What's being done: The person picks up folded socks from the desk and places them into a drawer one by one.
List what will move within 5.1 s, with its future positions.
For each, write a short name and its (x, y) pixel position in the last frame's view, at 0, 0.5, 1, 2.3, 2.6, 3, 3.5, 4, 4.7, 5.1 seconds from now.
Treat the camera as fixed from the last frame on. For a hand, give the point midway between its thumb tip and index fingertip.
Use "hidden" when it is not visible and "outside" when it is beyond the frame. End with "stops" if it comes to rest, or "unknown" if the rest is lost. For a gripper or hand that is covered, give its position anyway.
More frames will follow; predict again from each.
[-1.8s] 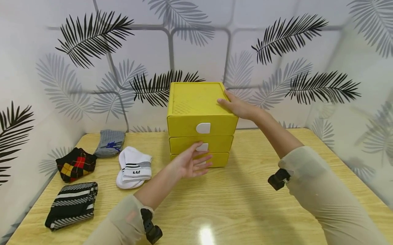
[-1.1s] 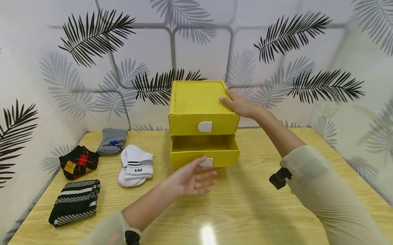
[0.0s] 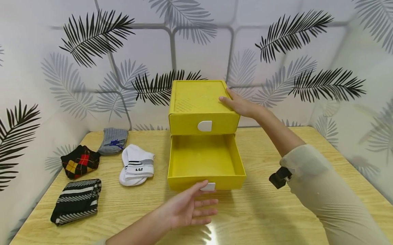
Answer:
yellow drawer with white handle: (206, 169) (211, 179) stops
white socks with black stripes: (137, 165) (137, 165) (137, 165) (137, 165) (137, 168) (139, 167) (139, 167) (140, 169) (140, 165) (141, 158)
left hand: (211, 181) (214, 191) (218, 202) (141, 157) (140, 159) (143, 160) (143, 158) (145, 159) (143, 156) (142, 148)

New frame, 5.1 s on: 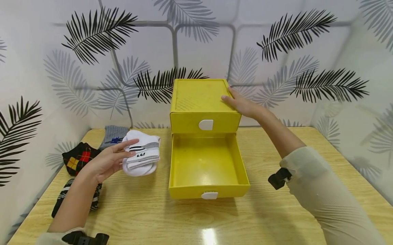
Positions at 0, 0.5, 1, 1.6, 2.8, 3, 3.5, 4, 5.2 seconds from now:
white socks with black stripes: (141, 153) (152, 151) (177, 158) (203, 158) (218, 164) stops
left hand: (143, 144) (153, 142) (175, 148) (198, 148) (215, 160) (215, 161) (206, 154) (159, 152) unknown

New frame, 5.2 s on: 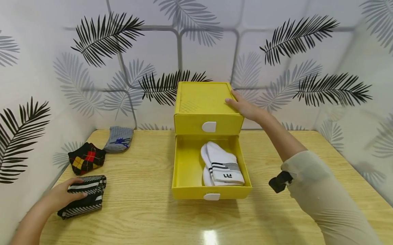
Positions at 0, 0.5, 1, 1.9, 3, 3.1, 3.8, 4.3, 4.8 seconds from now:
black socks with white stripes: hidden (84, 196) (87, 193) (99, 194) (117, 178) (121, 176) (140, 162) (155, 154) (179, 152)

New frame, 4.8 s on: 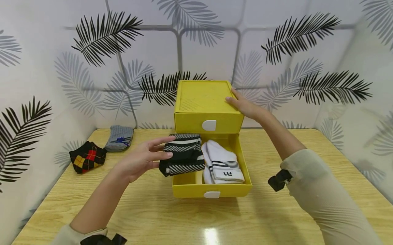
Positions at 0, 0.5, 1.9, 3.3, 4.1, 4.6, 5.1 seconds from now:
yellow drawer with white handle: (212, 186) (212, 186) (212, 186) (214, 186) (212, 161) (209, 150) (209, 145)
black socks with white stripes: (182, 155) (196, 159) (198, 170) (198, 170) (198, 170) (198, 170) hidden
left hand: (176, 144) (190, 149) (192, 160) (223, 189) (220, 164) (216, 152) (214, 144)

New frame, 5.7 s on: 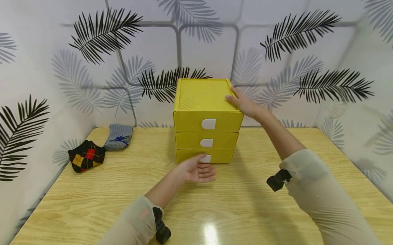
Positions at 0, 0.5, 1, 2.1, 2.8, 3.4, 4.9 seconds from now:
yellow drawer with white handle: (204, 157) (205, 158) (205, 165) (207, 175) (207, 183) stops
left hand: (209, 156) (209, 157) (209, 169) (213, 186) (213, 199) (211, 201) (129, 135)

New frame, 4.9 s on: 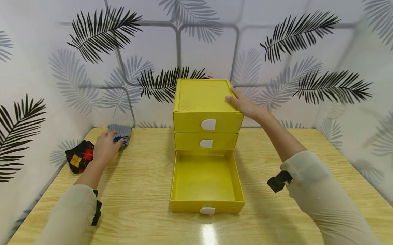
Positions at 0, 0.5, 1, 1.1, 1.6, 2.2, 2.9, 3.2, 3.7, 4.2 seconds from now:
gray socks with blue pattern: (120, 136) (122, 139) (142, 151) (143, 152) (143, 154) (144, 155) (145, 156) (148, 155) (154, 168) (179, 174)
left hand: (128, 135) (137, 144) (154, 159) (154, 157) (146, 148) (147, 149) (146, 149) (149, 148) (157, 158) (177, 163)

